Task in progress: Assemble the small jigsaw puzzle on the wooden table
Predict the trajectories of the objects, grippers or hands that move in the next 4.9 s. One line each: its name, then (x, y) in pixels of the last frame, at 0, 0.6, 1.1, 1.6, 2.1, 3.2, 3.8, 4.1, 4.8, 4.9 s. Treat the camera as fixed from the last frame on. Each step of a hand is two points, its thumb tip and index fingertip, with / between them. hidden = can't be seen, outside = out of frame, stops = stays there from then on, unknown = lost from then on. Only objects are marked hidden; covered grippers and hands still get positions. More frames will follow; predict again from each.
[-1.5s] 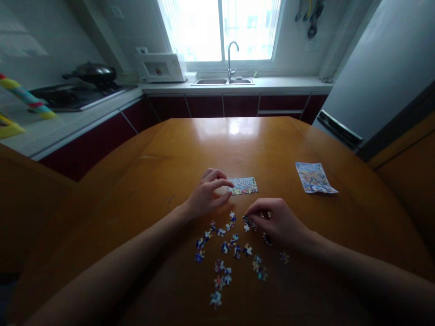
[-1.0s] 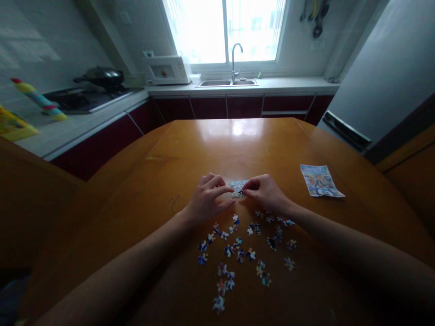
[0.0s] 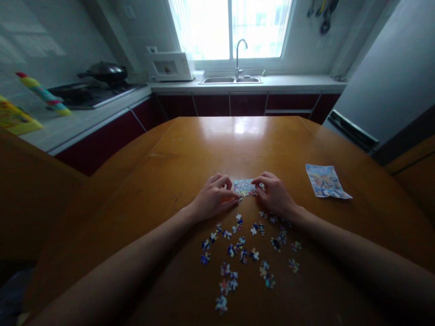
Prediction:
left hand: (238, 201)/(239, 199) (238, 200)/(240, 200) (231, 194)/(238, 198) (236, 197)/(239, 200) (235, 196)/(240, 201) (231, 195)/(241, 200) (228, 197)/(242, 197) stops
right hand: (257, 186)/(251, 186) (253, 189)/(249, 189) (251, 194)/(243, 196) (247, 199)/(239, 201) (248, 198)/(239, 201) (247, 201)/(241, 205) (247, 200)/(242, 204) (249, 200)/(241, 204) (262, 180)/(254, 184) (266, 175)/(258, 179)

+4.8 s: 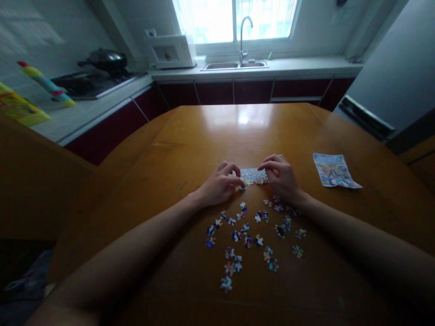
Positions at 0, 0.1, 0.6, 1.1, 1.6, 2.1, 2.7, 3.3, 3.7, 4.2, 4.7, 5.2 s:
right hand: (267, 168)/(259, 173) (271, 164)/(263, 168) (277, 160)/(269, 161) (277, 160)/(269, 161) (276, 161)/(268, 162) (276, 160)/(269, 159) (275, 161)/(269, 159) (275, 161)/(269, 159) (275, 161)/(268, 160) (267, 167)/(260, 166) (296, 222)/(294, 223) (305, 234)/(301, 234)

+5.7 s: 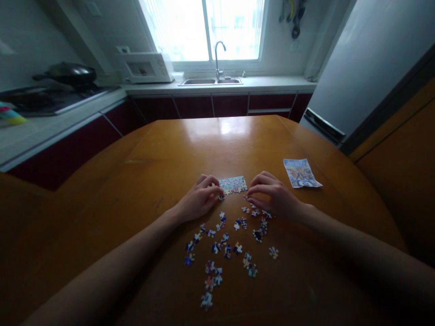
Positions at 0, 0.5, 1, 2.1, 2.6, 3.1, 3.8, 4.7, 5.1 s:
small pastel multicolored jigsaw piece: (246, 197) (228, 195) stops
right hand: (249, 200)/(247, 200) (230, 196)/(231, 198) (228, 197)/(230, 199) (235, 195)/(229, 199) (242, 185)/(233, 189) (234, 195)/(229, 200) (245, 181)/(236, 185) (235, 195)/(228, 200) (235, 195)/(228, 201)

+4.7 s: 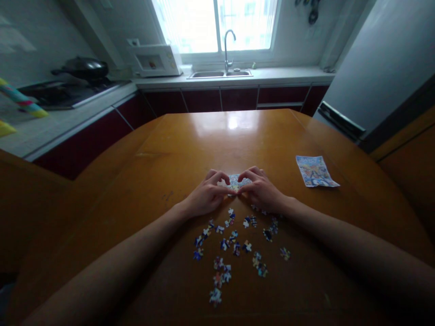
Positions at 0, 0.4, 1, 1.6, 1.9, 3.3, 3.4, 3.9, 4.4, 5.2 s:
small yellow and blue jigsaw piece: (285, 254) (285, 254) (285, 254) (284, 251) (281, 249) (264, 195) (256, 187) (242, 191) stops
right hand: (244, 192)/(237, 197) (244, 191)/(237, 197) (251, 178)/(241, 178) (284, 254)/(294, 258) (284, 249)/(287, 256) (269, 198)/(267, 197) (260, 188)/(258, 188) (246, 192)/(246, 194) stops

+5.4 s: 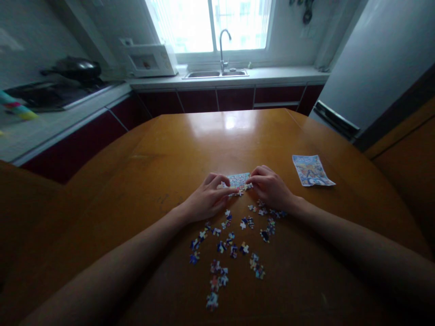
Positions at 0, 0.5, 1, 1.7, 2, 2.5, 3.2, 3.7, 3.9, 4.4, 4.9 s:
right hand: (252, 184)/(246, 187) (245, 193)/(241, 197) (254, 180)/(248, 186) (245, 190)/(241, 194) (243, 190)/(240, 193) (245, 190)/(240, 193) (245, 190)/(241, 194) (247, 187)/(241, 191) (267, 165)/(258, 166) (268, 166)/(261, 168) (267, 167)/(260, 169)

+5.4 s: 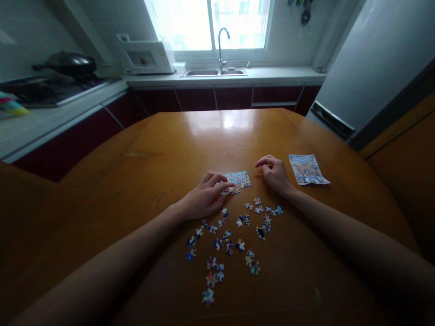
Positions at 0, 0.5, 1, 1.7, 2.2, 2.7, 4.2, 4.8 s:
small dark blue patterned jigsaw piece: (243, 218) (243, 218) (243, 218) (243, 218) (243, 218) (243, 218) (244, 209) (240, 192)
left hand: (226, 198)/(237, 187) (228, 198)/(237, 192) (228, 196)/(237, 188) (227, 196)/(235, 187) (227, 196)/(236, 188) (227, 196)/(235, 191) (225, 193)/(233, 189) (220, 186)/(228, 183)
right hand: (264, 166)/(256, 168) (263, 166)/(256, 169) (264, 166)/(256, 169) (264, 166)/(257, 169) (264, 166)/(256, 168) (257, 170)/(249, 170) (246, 209)/(245, 214) (243, 196)/(240, 197)

